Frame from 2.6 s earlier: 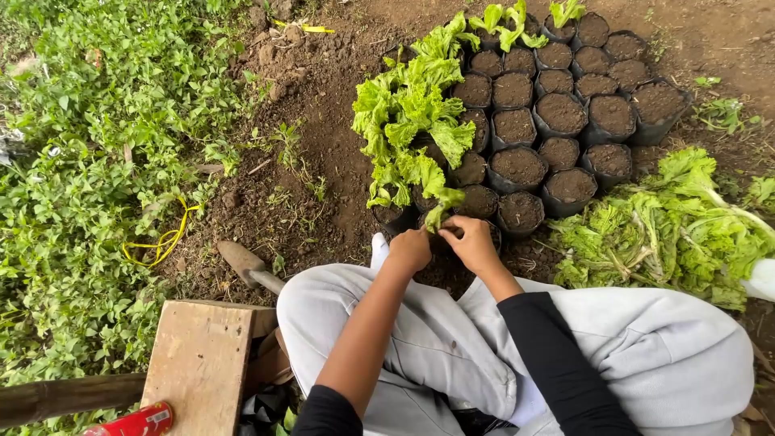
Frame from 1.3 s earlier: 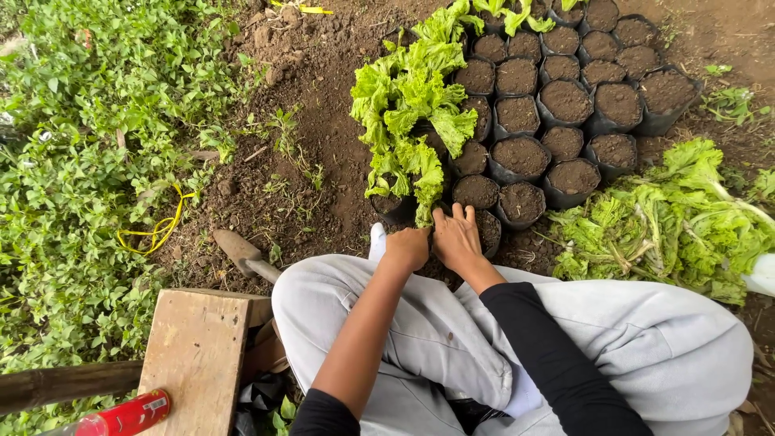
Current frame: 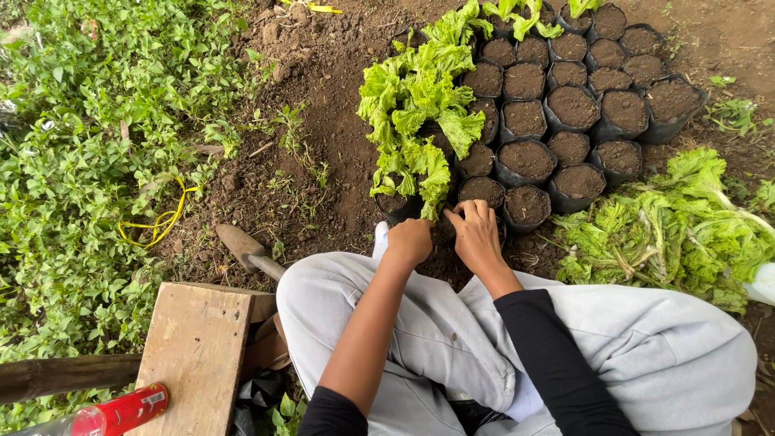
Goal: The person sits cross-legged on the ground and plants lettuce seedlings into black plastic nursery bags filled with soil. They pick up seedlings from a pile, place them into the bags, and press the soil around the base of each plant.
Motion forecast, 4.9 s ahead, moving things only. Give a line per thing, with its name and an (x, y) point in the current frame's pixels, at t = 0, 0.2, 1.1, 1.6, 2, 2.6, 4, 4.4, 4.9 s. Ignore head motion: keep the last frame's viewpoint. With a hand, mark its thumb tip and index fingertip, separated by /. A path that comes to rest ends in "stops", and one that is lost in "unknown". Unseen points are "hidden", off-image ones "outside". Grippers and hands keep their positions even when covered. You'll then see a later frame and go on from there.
small lettuce seedling: (432, 191) (433, 188) (455, 175) stops
large leafy lettuce seedling: hidden hidden hidden hidden hidden hidden (685, 229) (694, 228) (732, 190)
left hand: (421, 237)/(431, 228) (424, 235)/(432, 229) (435, 184)/(427, 190) (434, 183)/(429, 181) (433, 184)/(430, 180) (432, 185)/(429, 179) (433, 186)/(431, 180) (440, 189)/(438, 184) (443, 190)/(442, 186)
right hand: (463, 225)/(449, 218) (456, 226)/(449, 224) (678, 211)/(686, 220) (690, 229)/(691, 239) (655, 259)/(676, 269) (654, 246)/(675, 243) (709, 231)/(730, 253) (685, 252)/(713, 260) (738, 217)/(737, 213)

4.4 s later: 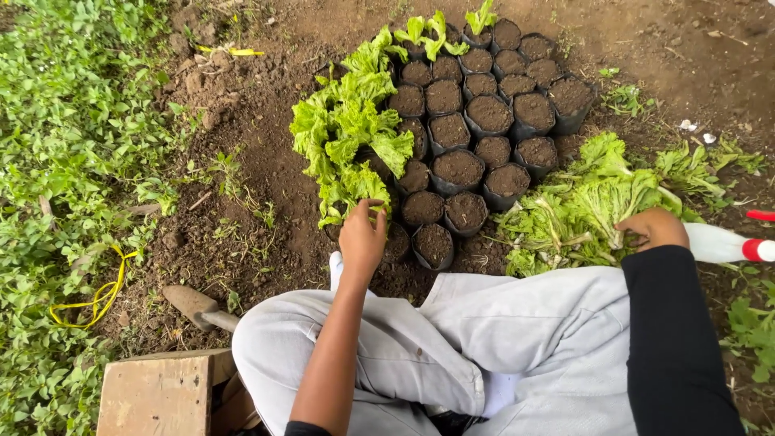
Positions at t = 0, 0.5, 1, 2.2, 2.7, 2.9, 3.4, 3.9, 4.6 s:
large leafy lettuce seedling: (615, 203) (636, 166) (675, 152) (607, 162) (610, 155) (606, 157) (589, 155) (588, 158) (548, 146)
left hand: (382, 211)/(381, 206) (386, 210)/(385, 207) (389, 208)/(389, 205) (551, 193)/(549, 192) (392, 197)/(394, 182) (393, 172)/(403, 151) (386, 136)/(382, 124) (377, 183)/(378, 174) (402, 195)/(406, 184)
right hand: (612, 226)/(636, 228) (645, 188)/(644, 184) (641, 171)/(651, 175) (575, 177)/(581, 185) (569, 167)/(590, 175) (569, 171)/(586, 177) (558, 174)/(567, 181) (556, 177)/(559, 178) (515, 176)/(516, 180)

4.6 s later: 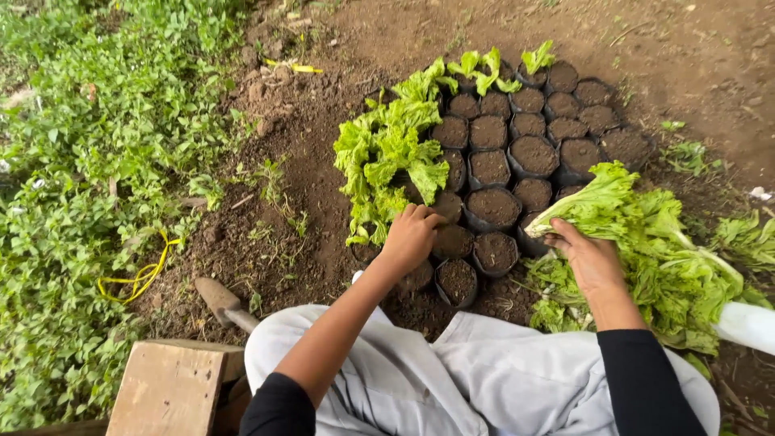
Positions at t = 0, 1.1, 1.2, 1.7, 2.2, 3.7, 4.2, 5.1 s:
large leafy lettuce seedling: (593, 206) (507, 86) (504, 89) (484, 89) (472, 94) (485, 95) stops
left hand: (434, 231)/(439, 221) (461, 112)/(461, 116) (461, 114)/(461, 117) (461, 117)/(457, 124) (460, 136)/(460, 147) (445, 159)/(448, 149) (417, 233)/(428, 211) (403, 222)/(412, 206)
right hand: (553, 230)/(555, 235) (485, 104)/(491, 117) (482, 104)/(493, 118) (466, 106)/(479, 115) (462, 108)/(475, 111) (547, 131)/(539, 125) (724, 240)/(740, 252) (702, 251)/(712, 244)

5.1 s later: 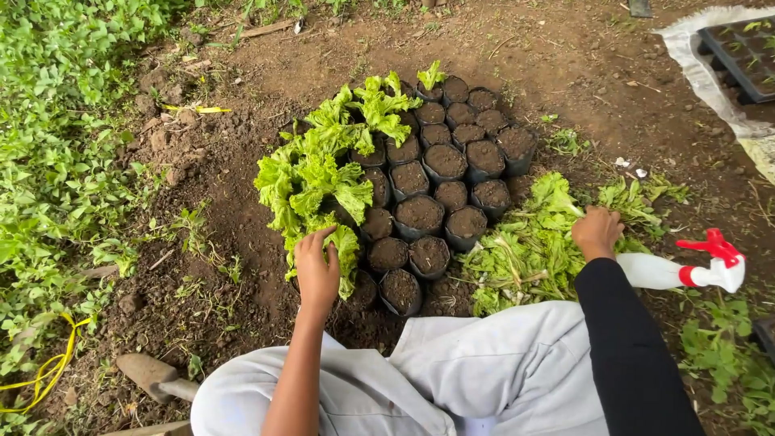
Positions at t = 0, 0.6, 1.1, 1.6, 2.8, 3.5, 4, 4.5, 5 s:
slender lettuce seedling: hidden hidden hidden hidden (583, 222) (437, 138) (389, 126) (362, 134) (357, 140)
left hand: (328, 246)/(334, 229) (333, 243)/(340, 228) (332, 244)/(340, 228) (334, 244)/(341, 229) (368, 227)/(378, 213) (366, 162)/(367, 145) (364, 152)/(365, 154) (364, 156)/(364, 161) (363, 174)/(363, 176)
right hand: (584, 217)/(590, 210) (554, 239)/(575, 252) (562, 233)/(569, 227) (559, 234)/(571, 250) (590, 227)/(606, 230) (430, 151)/(432, 153) (383, 142)/(391, 151) (376, 150)/(383, 153) (380, 151)/(379, 147)

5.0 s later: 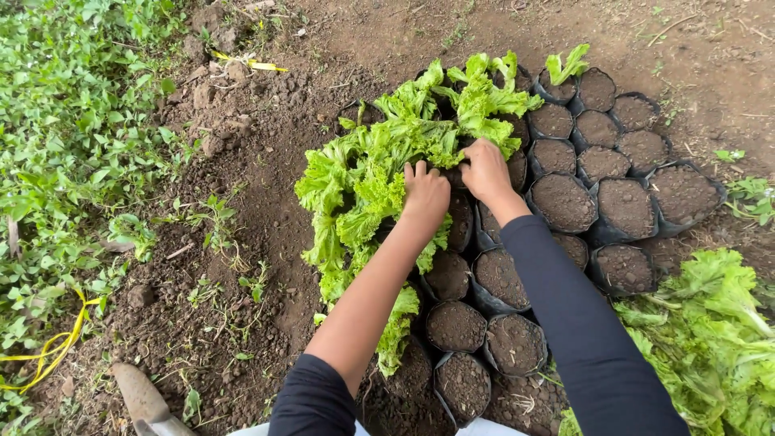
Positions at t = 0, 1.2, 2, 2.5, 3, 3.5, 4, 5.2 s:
left hand: (436, 196)/(436, 196) (387, 326)/(418, 285) (389, 338)/(410, 316) (397, 334)/(414, 313) (397, 330)/(413, 307) (397, 328)/(412, 306) stops
right hand: (464, 163)/(463, 158) (723, 278)/(733, 313) (659, 351)/(670, 341) (651, 329)/(663, 320) (696, 346)/(747, 383) (661, 362)/(692, 348) (725, 341)/(749, 367) outside

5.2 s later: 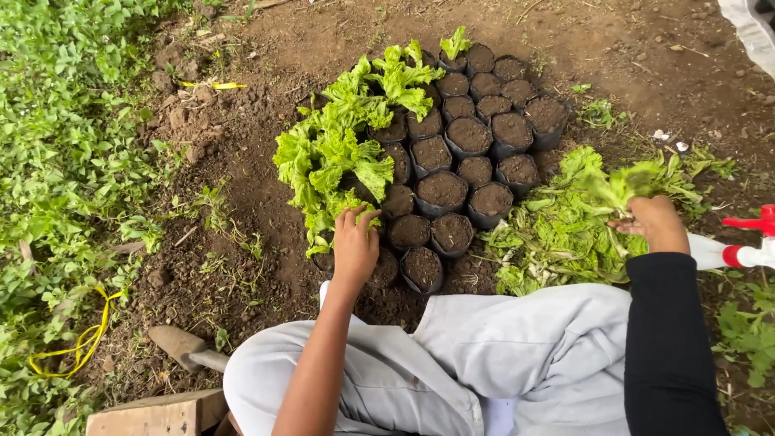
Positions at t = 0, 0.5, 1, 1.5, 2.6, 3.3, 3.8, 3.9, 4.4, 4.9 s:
small curly lettuce seedling: (622, 189) (614, 206) (609, 197) (601, 185) (625, 180) (525, 124) (419, 137) (415, 140) (398, 149) (390, 154)
left hand: (370, 228)/(377, 211) (373, 230)/(380, 215) (370, 223)/(376, 208) (372, 218)/(381, 204) (386, 192)/(396, 163) (396, 183)/(394, 170) (386, 174)/(388, 164) (386, 176)/(386, 166) (388, 176)/(383, 167) (386, 192)/(379, 178)
right hand: (632, 209)/(626, 211) (622, 217)/(630, 232) (622, 204)/(621, 207) (614, 172)/(609, 187) (642, 183)/(642, 188) (511, 137)/(503, 130) (407, 160)/(414, 157) (408, 160)/(415, 162) (410, 166)/(419, 153) (403, 175)/(411, 162)

